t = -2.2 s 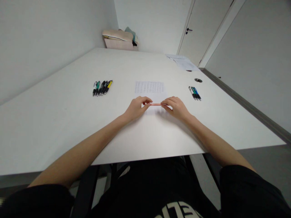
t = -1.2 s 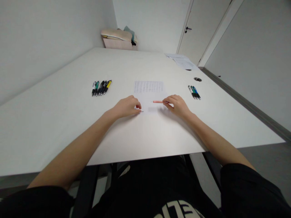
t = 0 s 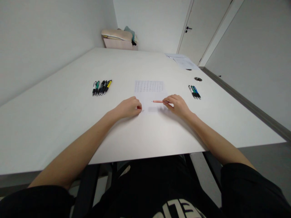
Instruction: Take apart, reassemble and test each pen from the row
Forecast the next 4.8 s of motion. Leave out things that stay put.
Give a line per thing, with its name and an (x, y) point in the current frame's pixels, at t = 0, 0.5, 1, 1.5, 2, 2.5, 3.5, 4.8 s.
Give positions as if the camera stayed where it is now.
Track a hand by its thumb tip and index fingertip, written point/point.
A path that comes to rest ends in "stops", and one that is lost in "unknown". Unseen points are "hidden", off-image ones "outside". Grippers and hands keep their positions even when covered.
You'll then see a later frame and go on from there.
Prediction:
small pen spring: (143, 110) (145, 103) (147, 103) (147, 103) (147, 104) (148, 104) (148, 104) (151, 102)
left hand: (140, 110)/(140, 111) (142, 104)/(142, 105) (144, 105)/(144, 106) (143, 105)/(144, 106) (145, 105)/(145, 106) (145, 105)/(146, 106) (147, 106)/(149, 105) (134, 110)/(133, 109)

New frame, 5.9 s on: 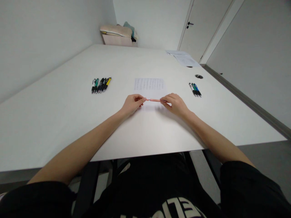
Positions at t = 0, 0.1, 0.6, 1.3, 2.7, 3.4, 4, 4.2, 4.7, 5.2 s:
left hand: (147, 99)/(145, 101) (147, 99)/(145, 101) (148, 100)/(146, 102) (150, 101)/(148, 101) (150, 103)/(148, 103) (150, 99)/(148, 107) (149, 104)/(149, 106) (149, 105)/(148, 106) (149, 105)/(149, 106) (146, 100)/(145, 102)
right hand: (162, 103)/(160, 102) (162, 102)/(160, 102) (162, 102)/(161, 102) (162, 102)/(160, 101) (162, 103)/(160, 102) (162, 104)/(160, 103) (162, 103)/(160, 102) (161, 103)/(161, 102) (162, 103)/(161, 103) (177, 87)/(172, 87)

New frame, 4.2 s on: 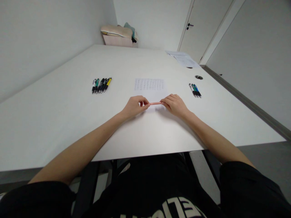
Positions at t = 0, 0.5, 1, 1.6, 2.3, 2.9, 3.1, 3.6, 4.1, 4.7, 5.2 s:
pink pen: (160, 103) (160, 103) (161, 95) (169, 90) (171, 93) stops
pink pen tip cone: (149, 104) (149, 105) (147, 99) (156, 98) stops
left hand: (149, 105)/(149, 106) (149, 105)/(149, 107) (146, 100)/(145, 102) (158, 100)/(157, 101) (152, 105)/(157, 101) (150, 108)/(157, 101) stops
right hand: (161, 103)/(161, 103) (162, 103)/(161, 103) (177, 88)/(172, 88) (189, 72)/(177, 84) (187, 79)/(182, 91) (186, 80)/(182, 91) (187, 82)/(182, 91) (186, 83)/(183, 92) stops

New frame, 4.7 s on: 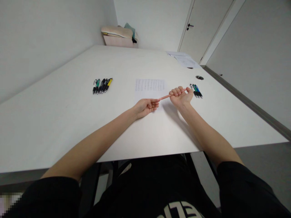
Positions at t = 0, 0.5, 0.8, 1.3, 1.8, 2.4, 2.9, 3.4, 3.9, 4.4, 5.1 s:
pink pen: (172, 94) (172, 94) (172, 94) (172, 94) (169, 93) (171, 91) (171, 90) (180, 83) (176, 80) (172, 80) (171, 80)
pink pen tip cone: (159, 99) (159, 100) (159, 100) (159, 100) (157, 101) (157, 99) (158, 99) (168, 91) (166, 88) (163, 89) (163, 89)
left hand: (152, 109)/(159, 102) (152, 109)/(158, 102) (152, 109)/(158, 102) (152, 109)/(159, 102) (158, 102)/(157, 103) (156, 100)/(156, 102) (157, 100)/(158, 104) (156, 108)/(156, 101) stops
right hand: (187, 86)/(184, 93) (188, 85)/(184, 93) (189, 83)/(183, 93) (187, 84)/(183, 92) (180, 81)/(179, 89) (156, 98)/(158, 97) (158, 98)/(161, 98) (169, 89)/(169, 91) (168, 86)/(168, 88) (165, 87)/(165, 88) (164, 87)/(165, 88)

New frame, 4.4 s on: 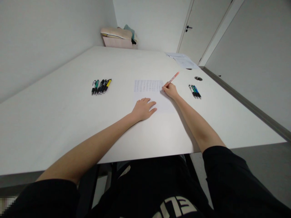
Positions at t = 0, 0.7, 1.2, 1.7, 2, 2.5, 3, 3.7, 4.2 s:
pink pen: (170, 81) (170, 81) (170, 81) (171, 81) (171, 81) (171, 81) (171, 81) (171, 81) (184, 84)
pink pen tip cone: (162, 90) (162, 90) (162, 90) (162, 89) (162, 90) (163, 90) (163, 90) (163, 90) (172, 86)
right hand: (163, 88)/(164, 89) (163, 88)/(163, 89) (164, 88)/(164, 89) (164, 88)/(164, 89) (164, 88)/(164, 88) (164, 88)/(164, 88) (165, 88)/(165, 89) (165, 88)/(165, 88) (173, 83)/(174, 86)

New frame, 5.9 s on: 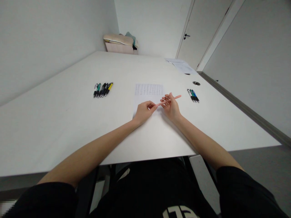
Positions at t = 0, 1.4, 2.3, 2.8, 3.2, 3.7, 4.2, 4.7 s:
pink pen: (168, 101) (171, 102) (172, 101) (169, 103) (168, 96) (184, 90) (187, 93) (187, 92)
pink pen tip cone: (156, 106) (158, 106) (158, 105) (159, 110) (158, 105) (182, 102) hidden hidden
left hand: (158, 106)/(156, 108) (151, 102)/(158, 106) (152, 102)/(158, 106) (160, 110)/(159, 111) (157, 107)/(157, 108) (146, 101)/(145, 106) (137, 103)/(135, 108) (137, 103)/(136, 108)
right hand: (171, 92)/(166, 97) (186, 96)/(181, 100) (189, 94)/(181, 100) (179, 89)/(176, 96) (161, 100)/(162, 97) (180, 96)/(180, 93) (187, 93)/(188, 95) (188, 93)/(190, 95)

